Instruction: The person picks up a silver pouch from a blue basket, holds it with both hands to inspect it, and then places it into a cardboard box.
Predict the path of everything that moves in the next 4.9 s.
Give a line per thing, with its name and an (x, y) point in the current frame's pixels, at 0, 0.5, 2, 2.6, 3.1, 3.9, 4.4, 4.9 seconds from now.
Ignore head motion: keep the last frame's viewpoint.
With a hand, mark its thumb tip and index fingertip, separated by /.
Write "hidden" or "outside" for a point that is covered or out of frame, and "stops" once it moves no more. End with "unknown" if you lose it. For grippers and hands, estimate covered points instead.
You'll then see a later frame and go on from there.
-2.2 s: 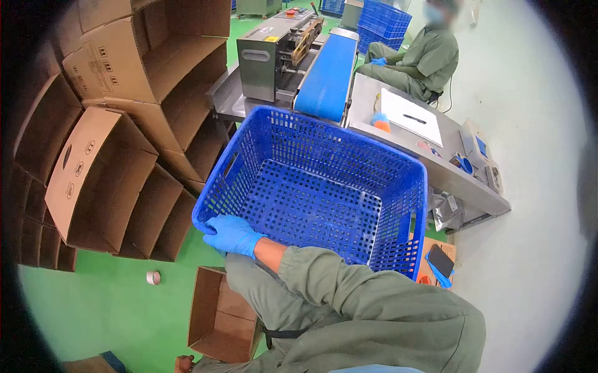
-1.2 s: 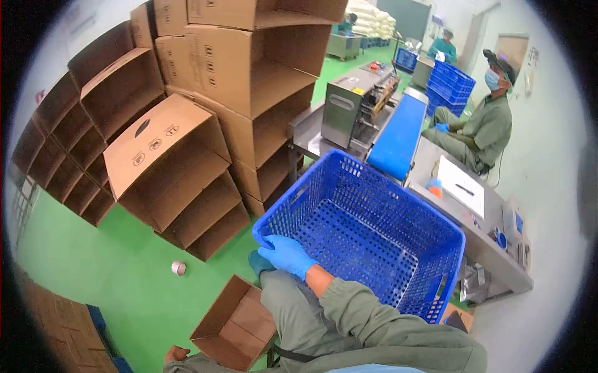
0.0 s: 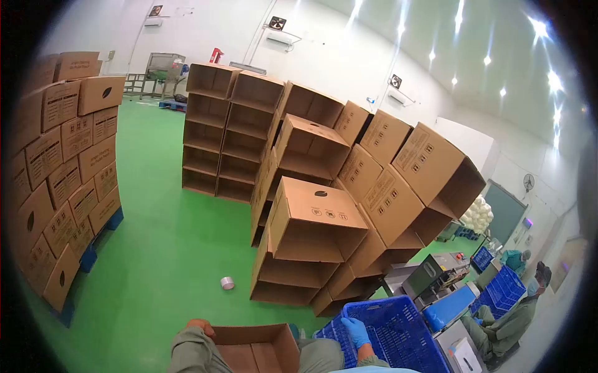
left hand: (214, 337)/(208, 333) (215, 337)/(206, 334) (193, 335)/(189, 331) (202, 331)/(200, 320) (204, 331)/(200, 325) (203, 331)/(199, 325) (205, 331)/(199, 329) (207, 332)/(201, 332)

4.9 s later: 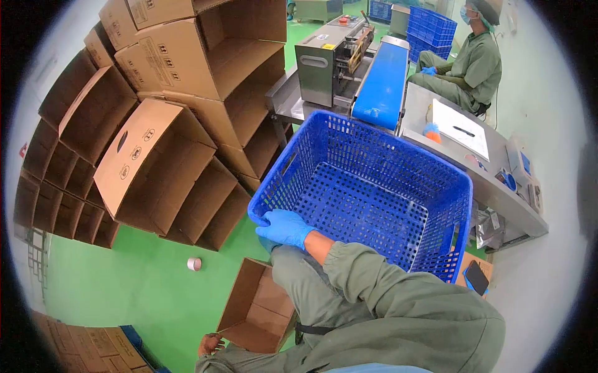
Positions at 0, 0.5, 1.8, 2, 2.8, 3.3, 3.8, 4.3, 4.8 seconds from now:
left hand: (221, 336)/(221, 338) (222, 335)/(222, 337) (221, 336)/(222, 339) (221, 336)/(221, 339) (219, 328)/(219, 330) (221, 325)/(218, 323) (225, 329)/(221, 328) stops

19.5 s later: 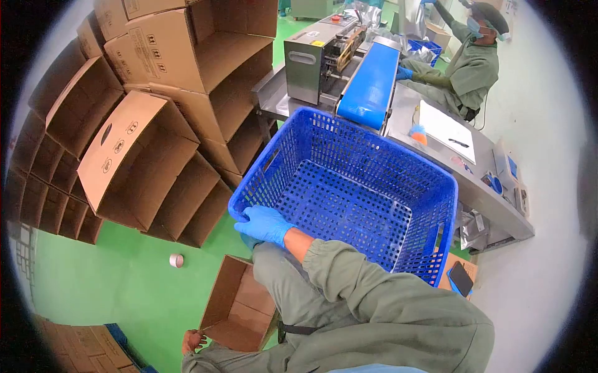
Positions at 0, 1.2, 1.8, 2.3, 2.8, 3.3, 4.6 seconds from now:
silver foil pouch: (414, 21) (414, 21) (414, 21) (414, 21) (414, 21) (414, 21) (179, 284)
left hand: (202, 333)/(204, 336) (203, 333)/(205, 337) (202, 333)/(204, 336) (202, 332)/(204, 336) (200, 331)/(202, 333) (187, 347)/(185, 344) (220, 363)/(206, 361)

